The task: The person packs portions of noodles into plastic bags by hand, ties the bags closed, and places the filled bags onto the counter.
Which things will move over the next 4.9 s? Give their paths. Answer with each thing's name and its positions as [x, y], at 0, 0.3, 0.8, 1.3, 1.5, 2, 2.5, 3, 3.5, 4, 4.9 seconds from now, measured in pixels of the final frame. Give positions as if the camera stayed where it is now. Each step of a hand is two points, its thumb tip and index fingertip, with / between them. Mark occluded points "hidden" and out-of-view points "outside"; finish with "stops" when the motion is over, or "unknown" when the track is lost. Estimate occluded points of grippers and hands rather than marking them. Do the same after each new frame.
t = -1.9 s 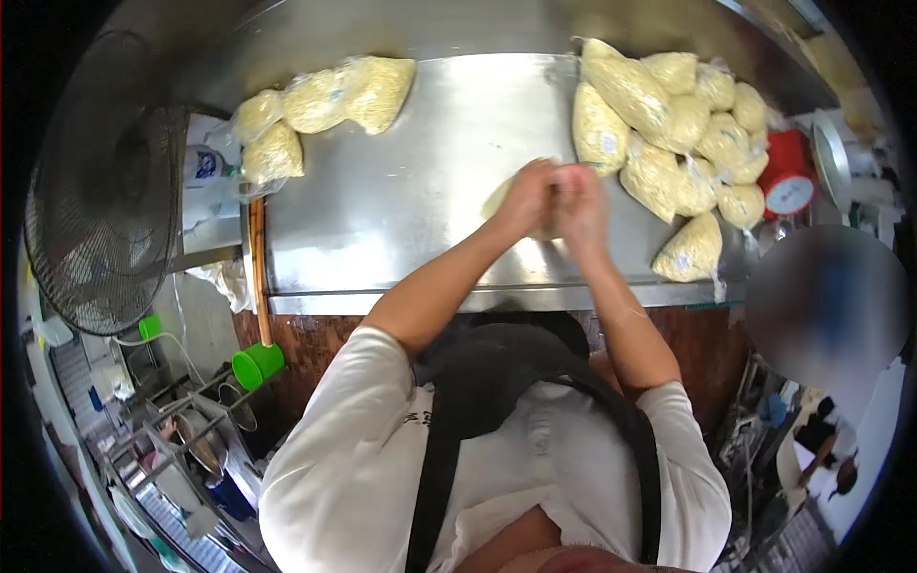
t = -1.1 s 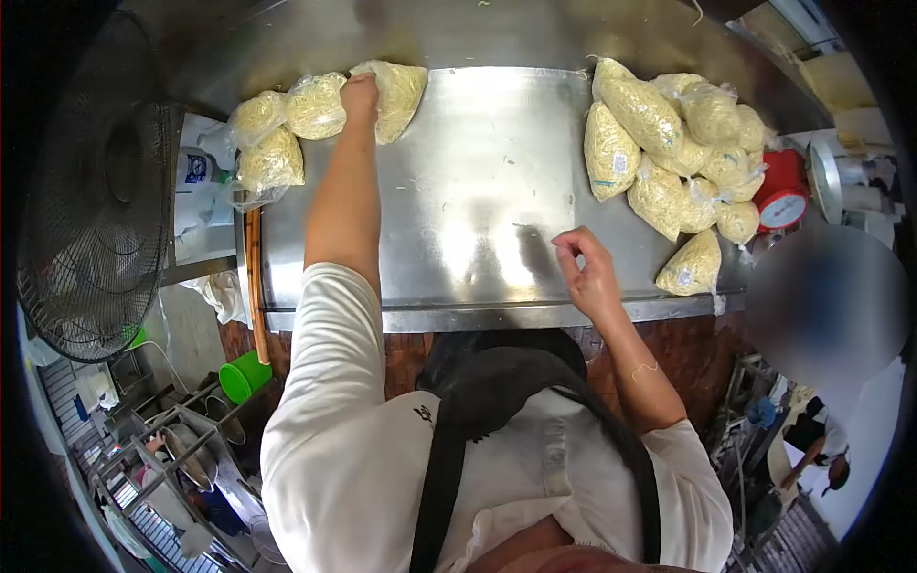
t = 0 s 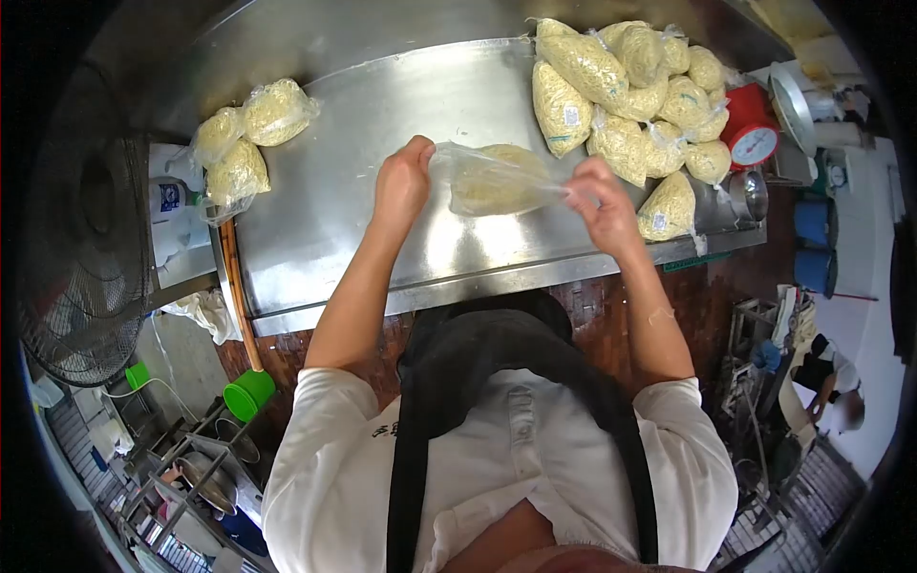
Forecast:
clear plastic bag of noodles: [497, 180] [512, 184] [502, 186] [493, 212] [519, 161] [484, 171] [475, 207] [477, 212] [489, 196] [689, 35] [678, 53]
clear plastic bag of noodles: [277, 112] [277, 112] [277, 112] [277, 112] [277, 112] [277, 112] [277, 112] [277, 112] [277, 112] [263, 118] [426, 154]
left hand: [432, 146]/[431, 147] [496, 160]/[503, 163] [489, 163]/[498, 151] [466, 220]/[466, 218] [376, 134]/[427, 139] [482, 173]/[500, 179] [461, 199]/[469, 192] [462, 199]/[461, 186] [512, 193]/[517, 186] [315, 78]/[283, 66] [409, 167]/[397, 147]
right hand: [559, 201]/[564, 175] [481, 201]/[490, 164] [515, 200]/[531, 152] [507, 175]/[502, 178] [474, 199]/[475, 168] [518, 210]/[515, 211] [475, 181]/[476, 163] [475, 210]/[465, 193] [512, 183]/[517, 181] [695, 3]/[706, 10] [411, 177]/[409, 153]

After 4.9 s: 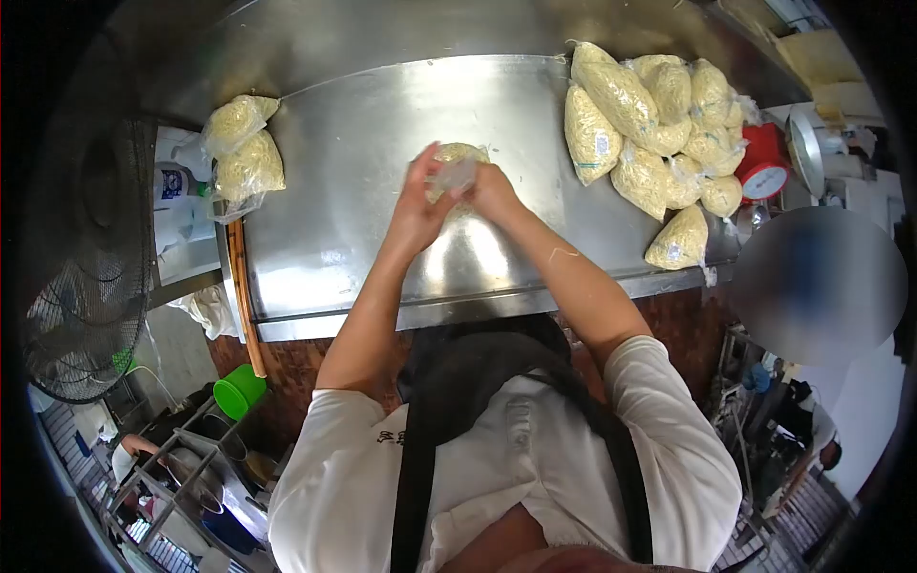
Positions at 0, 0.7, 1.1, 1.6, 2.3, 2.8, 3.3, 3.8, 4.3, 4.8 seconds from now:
clear plastic bag of noodles: [457, 168] [495, 243] [501, 223] [515, 219] [501, 209] [502, 207] [507, 219] [534, 199] [633, 50] [633, 50]
left hand: [456, 187]/[444, 164] [485, 230]/[459, 184] [489, 182]/[496, 178] [445, 191]/[469, 191] [508, 226]/[507, 226] [480, 221]/[487, 210] [496, 204]/[501, 192] [561, 166]/[565, 170] [283, 152]/[222, 154] [217, 146]/[206, 144]
right hand: [450, 195]/[447, 168] [476, 231]/[481, 215] [491, 252]/[498, 206] [488, 224]/[492, 215] [523, 211]/[521, 216] [495, 215]/[497, 193] [501, 207]/[502, 195] [560, 168]/[562, 169] [594, 190]/[593, 177] [491, 220]/[489, 210]

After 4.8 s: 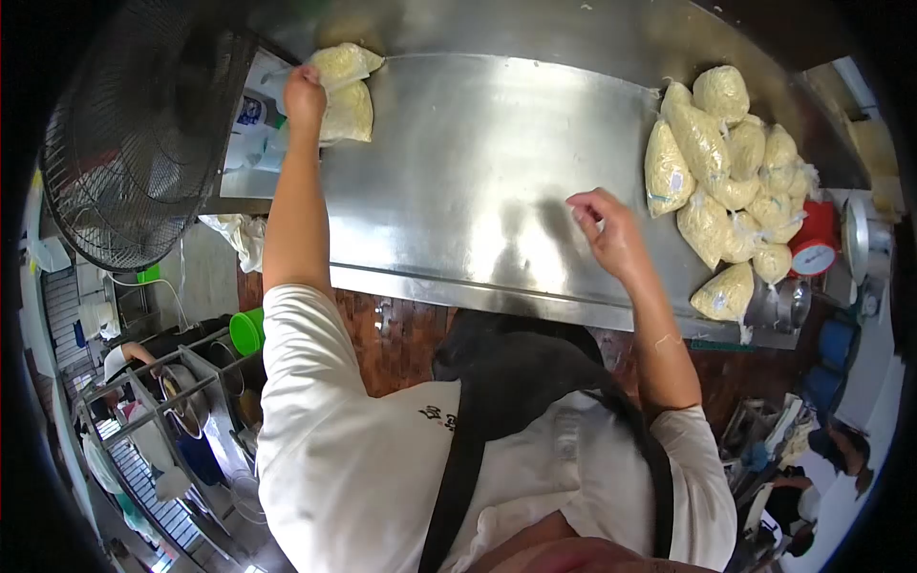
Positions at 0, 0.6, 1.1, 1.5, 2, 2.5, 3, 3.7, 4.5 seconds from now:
clear plastic bag of noodles: [344, 113] [364, 110] [510, 214] [517, 203] [560, 218] [544, 223] [615, 177] [555, 224] [547, 219]
left hand: [321, 78]/[310, 73] [346, 79]/[348, 78] [538, 192]/[536, 155] [510, 179]/[509, 164] [541, 230]/[545, 206] [550, 179]/[554, 183] [531, 163]/[551, 178] [553, 227]/[562, 240] [547, 219]/[550, 210]
right hand: [577, 214]/[577, 205] [582, 253]/[582, 240] [516, 218]/[520, 193] [532, 209]/[550, 168] [530, 229]/[529, 195] [532, 228]/[546, 204] [577, 207]/[581, 196] [588, 263]/[580, 257] [560, 218]/[569, 199]

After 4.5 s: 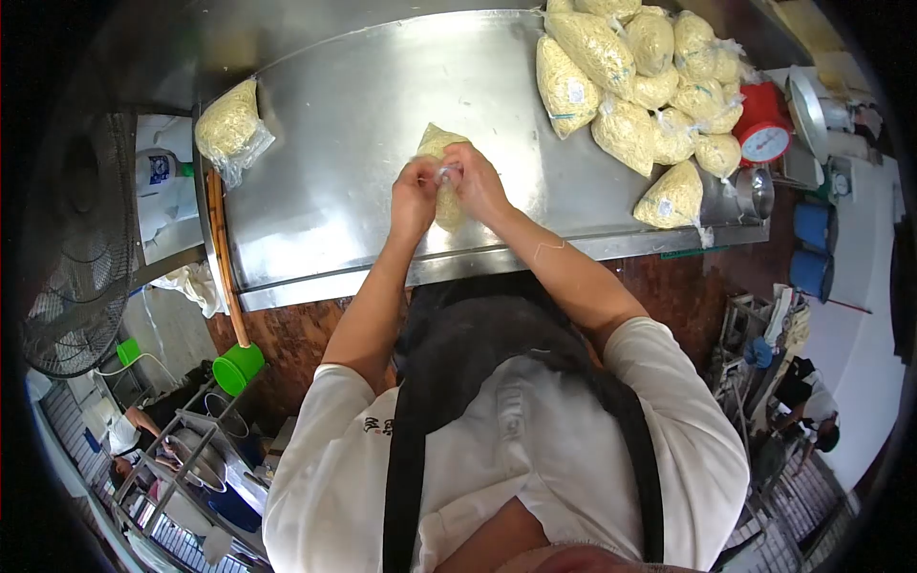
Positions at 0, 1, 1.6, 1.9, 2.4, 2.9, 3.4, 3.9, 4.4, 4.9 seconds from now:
clear plastic bag of noodles: [446, 175] [482, 169] [666, 23] stops
clear plastic bag of noodles: [228, 122] [228, 122] [228, 122] [232, 110] [451, 173] [466, 181] [464, 200] [494, 121] [500, 183] [501, 177]
left hand: [435, 176]/[434, 166] [499, 150]/[501, 145] [251, 130]/[220, 149] [208, 117]/[217, 118] [431, 163]/[435, 162] [444, 153]/[453, 148] [426, 201]/[432, 198] [473, 138]/[500, 156] [480, 172]/[487, 168] [463, 182]/[469, 173]
right hand: [447, 171]/[449, 148] [490, 130]/[494, 133] [516, 197]/[522, 196] [481, 188]/[486, 182] [434, 174]/[441, 136] [465, 193]/[489, 134] [474, 163]/[469, 174] [501, 202]/[491, 186] [489, 154]/[489, 150] [483, 181]/[487, 147]

